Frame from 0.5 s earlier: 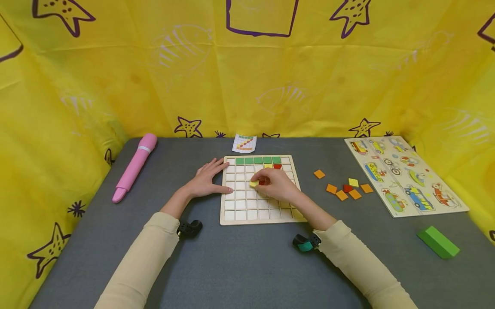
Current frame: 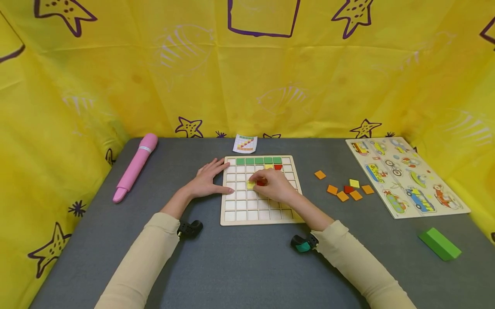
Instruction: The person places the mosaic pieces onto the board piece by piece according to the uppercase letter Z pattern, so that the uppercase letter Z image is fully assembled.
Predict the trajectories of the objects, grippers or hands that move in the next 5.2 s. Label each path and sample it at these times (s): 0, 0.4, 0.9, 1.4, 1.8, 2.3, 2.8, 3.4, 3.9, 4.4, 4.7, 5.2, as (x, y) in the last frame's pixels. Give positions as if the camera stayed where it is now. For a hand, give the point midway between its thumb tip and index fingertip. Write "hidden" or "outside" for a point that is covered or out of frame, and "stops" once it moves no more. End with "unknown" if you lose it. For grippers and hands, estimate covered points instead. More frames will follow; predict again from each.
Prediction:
red quarter-circle tile: (349, 189) (349, 189) (348, 189) (347, 189) (337, 191) (337, 189) (335, 192) (324, 197) (301, 192) (262, 193) (252, 194) (251, 194)
yellow square tile: (354, 183) (354, 183) (354, 183) (354, 183) (340, 185) stops
right hand: (248, 186) (261, 181) (312, 182) (347, 184) (336, 188) (335, 191) (334, 193) (323, 198) (299, 195) (258, 196) (248, 195) (253, 191)

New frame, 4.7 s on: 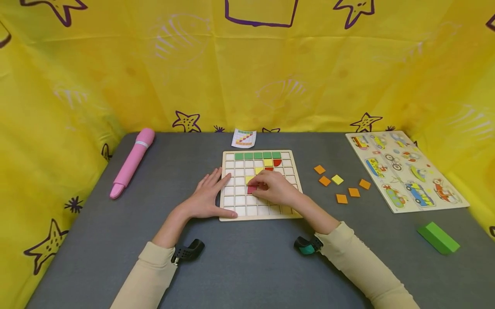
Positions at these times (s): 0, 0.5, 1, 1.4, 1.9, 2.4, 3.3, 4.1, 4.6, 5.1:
yellow square tile: (337, 179) (337, 179) (337, 179) (337, 179) (320, 176) (276, 185) (239, 190) stops
right hand: (247, 191) (252, 187) (311, 176) (335, 180) (320, 178) (274, 187) (238, 193) (315, 168) stops

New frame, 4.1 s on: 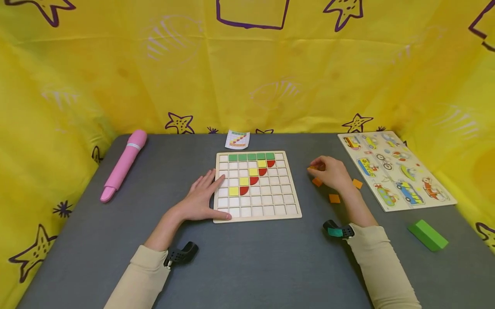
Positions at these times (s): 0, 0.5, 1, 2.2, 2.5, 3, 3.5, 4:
orange square tile: (312, 169) (307, 170) (305, 170) (240, 200) (233, 201) stops
right hand: (309, 168) (307, 169) (306, 170) (239, 204) (233, 204) (251, 199) (293, 189) (316, 182)

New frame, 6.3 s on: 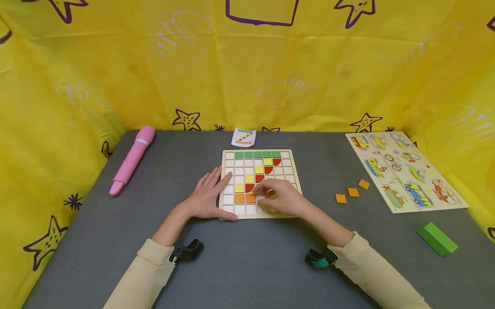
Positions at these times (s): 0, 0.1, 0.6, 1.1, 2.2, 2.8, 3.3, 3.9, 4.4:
orange square tile: (340, 198) (340, 198) (341, 198) (341, 198) (303, 192) (272, 197) (262, 198) stops
right hand: (253, 200) (257, 199) (297, 198) (333, 198) (302, 193) (270, 200) (261, 200) (260, 199) (285, 196)

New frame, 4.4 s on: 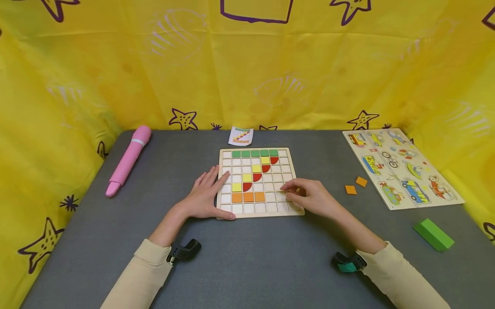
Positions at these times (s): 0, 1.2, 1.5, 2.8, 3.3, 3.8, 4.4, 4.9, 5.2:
orange square tile: (350, 190) (331, 189) (325, 191) (276, 194) (270, 196) stops
orange square tile: (361, 181) (361, 181) (361, 181) (361, 181) (361, 181) (361, 181) (351, 181) (343, 182) (339, 183)
right hand: (282, 195) (328, 190) (324, 191) (275, 196) (268, 197) (282, 192) (341, 183) (337, 182) (334, 182)

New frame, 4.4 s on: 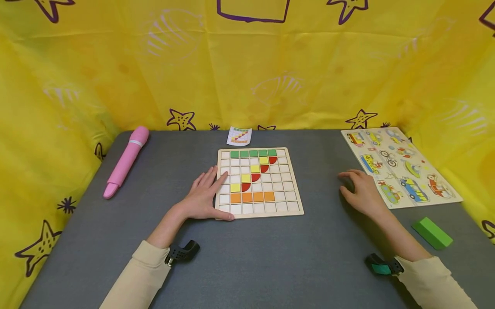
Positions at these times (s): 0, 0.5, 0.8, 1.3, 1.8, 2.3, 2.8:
orange square tile: (350, 181) (342, 181) (337, 182) (328, 186) (320, 188) (294, 190) (280, 195)
right hand: (340, 182) (336, 181) (333, 182) (328, 186) (318, 186) (289, 191) (276, 197)

